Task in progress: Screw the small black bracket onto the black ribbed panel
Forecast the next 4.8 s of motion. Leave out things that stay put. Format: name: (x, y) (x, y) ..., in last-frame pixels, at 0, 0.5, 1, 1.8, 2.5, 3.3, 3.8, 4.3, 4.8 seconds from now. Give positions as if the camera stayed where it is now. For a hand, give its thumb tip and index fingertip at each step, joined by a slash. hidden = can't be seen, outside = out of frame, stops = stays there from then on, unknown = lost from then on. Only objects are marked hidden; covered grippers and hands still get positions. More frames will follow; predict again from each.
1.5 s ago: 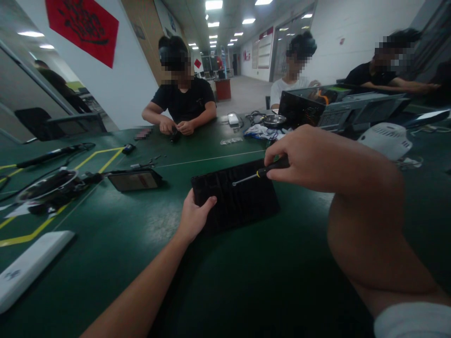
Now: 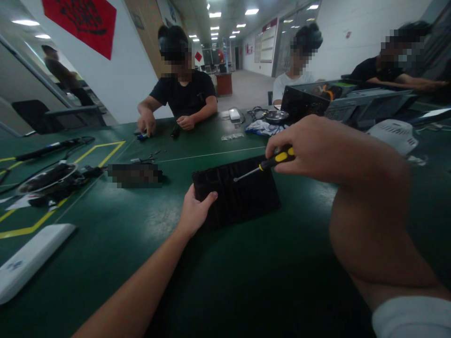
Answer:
yellow and black screwdriver: (268, 164) (268, 162) (266, 163) (274, 179) (286, 162) (268, 168) (268, 167) (266, 172) (272, 170)
right hand: (276, 165)/(270, 161) (279, 161)/(269, 158) (280, 160)/(267, 160) (277, 187)/(280, 180) (290, 165)/(284, 160) (273, 168)/(264, 167) (272, 169)/(266, 166) (269, 170)/(272, 167) (280, 172)/(270, 170)

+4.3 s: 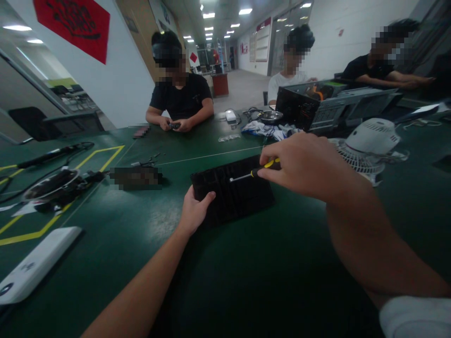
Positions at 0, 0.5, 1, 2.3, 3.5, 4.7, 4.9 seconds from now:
yellow and black screwdriver: (259, 171) (264, 169) (259, 169) (260, 168) (263, 161) (261, 167) (263, 171)
right hand: (261, 169)/(264, 167) (270, 171)/(262, 169) (268, 169)/(259, 166) (268, 168)/(262, 164) (273, 162)/(263, 159) (270, 166)/(264, 163) (271, 172)/(268, 171)

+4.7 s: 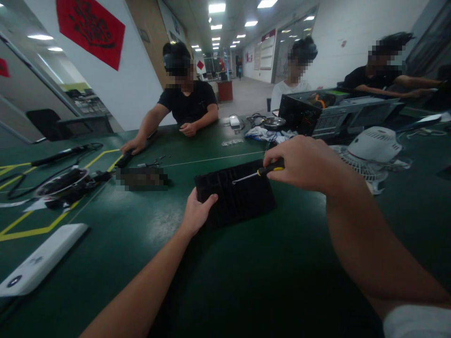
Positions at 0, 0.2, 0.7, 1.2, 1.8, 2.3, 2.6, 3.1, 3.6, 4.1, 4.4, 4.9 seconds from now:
right hand: (272, 170)/(266, 167) (273, 176)/(270, 175) (271, 176)/(268, 176) (271, 176)/(268, 175) (269, 174)/(267, 176) (267, 176)/(263, 175) (272, 179)/(265, 175) (264, 174)/(272, 178) (272, 172)/(267, 169) (271, 170)/(262, 167) stops

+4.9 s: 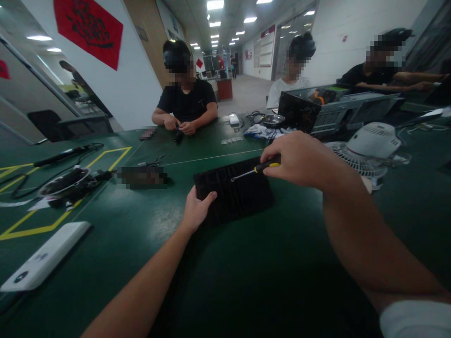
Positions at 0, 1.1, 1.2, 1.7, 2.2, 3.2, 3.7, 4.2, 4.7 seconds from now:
yellow and black screwdriver: (259, 169) (259, 166) (259, 166) (258, 166) (259, 168) (283, 161) (282, 168) (290, 166) (290, 166)
right hand: (266, 168)/(262, 166) (268, 165)/(259, 161) (267, 166)/(259, 162) (268, 166)/(259, 164) (268, 166)/(261, 163) (284, 161)/(281, 160) (279, 163)/(285, 154) (233, 183)/(231, 178) (231, 176)/(230, 178)

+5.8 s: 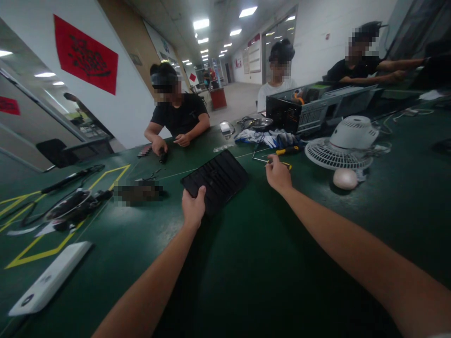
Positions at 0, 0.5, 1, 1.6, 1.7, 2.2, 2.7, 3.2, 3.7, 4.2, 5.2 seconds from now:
black ribbed panel: (216, 182) (242, 153) (242, 150) (252, 144) (249, 142) (223, 151) (204, 194) (205, 206) (208, 207) (206, 206) (228, 214)
small black bracket: hidden (234, 160) (237, 162) (237, 162) (237, 162) (237, 162) (237, 162) (237, 162) (237, 162) (237, 162) (243, 156)
left hand: (204, 186)/(198, 182) (247, 163)/(242, 159) (219, 182)/(218, 182) (220, 182)/(219, 182) (220, 182)/(219, 181) (232, 172)/(221, 159) (194, 197)/(191, 191) (191, 208)/(189, 201) (192, 210)/(190, 203) (192, 210)/(190, 202) (209, 233)/(212, 215)
right hand: (269, 164)/(267, 158) (255, 164)/(256, 158) (249, 163)/(254, 157) (257, 157)/(259, 156) (258, 158)/(259, 157) (225, 189)/(224, 185) (261, 169)/(265, 164) (266, 170)/(269, 169) (249, 183)/(243, 180) (245, 170)/(242, 167) (245, 160)/(247, 168)

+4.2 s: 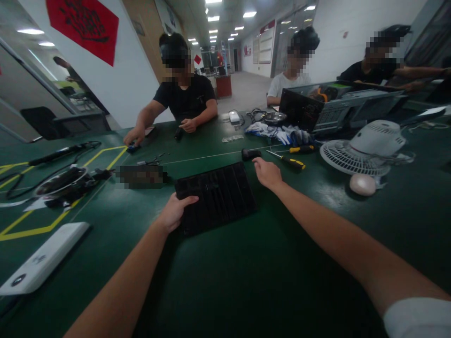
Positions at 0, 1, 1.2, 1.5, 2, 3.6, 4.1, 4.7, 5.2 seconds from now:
black ribbed panel: (216, 197) (242, 208) (240, 215) (239, 215) (237, 221) (246, 213) (224, 189) (227, 186) (225, 184)
small black bracket: (251, 154) (258, 149) (267, 147) (268, 162) (247, 204) (238, 193) hidden hidden hidden
left hand: (201, 199)/(198, 191) (222, 225)/(226, 207) (219, 229)/(230, 218) (216, 231)/(232, 219) (218, 229)/(233, 219) (216, 224)/(231, 204) (206, 190)/(203, 181) (210, 187)/(206, 180) (212, 187)/(207, 183)
right hand: (256, 163)/(252, 161) (258, 153)/(257, 162) (261, 151)/(264, 158) (260, 163)/(267, 166) (248, 222)/(238, 208) (231, 176)/(238, 182) unknown

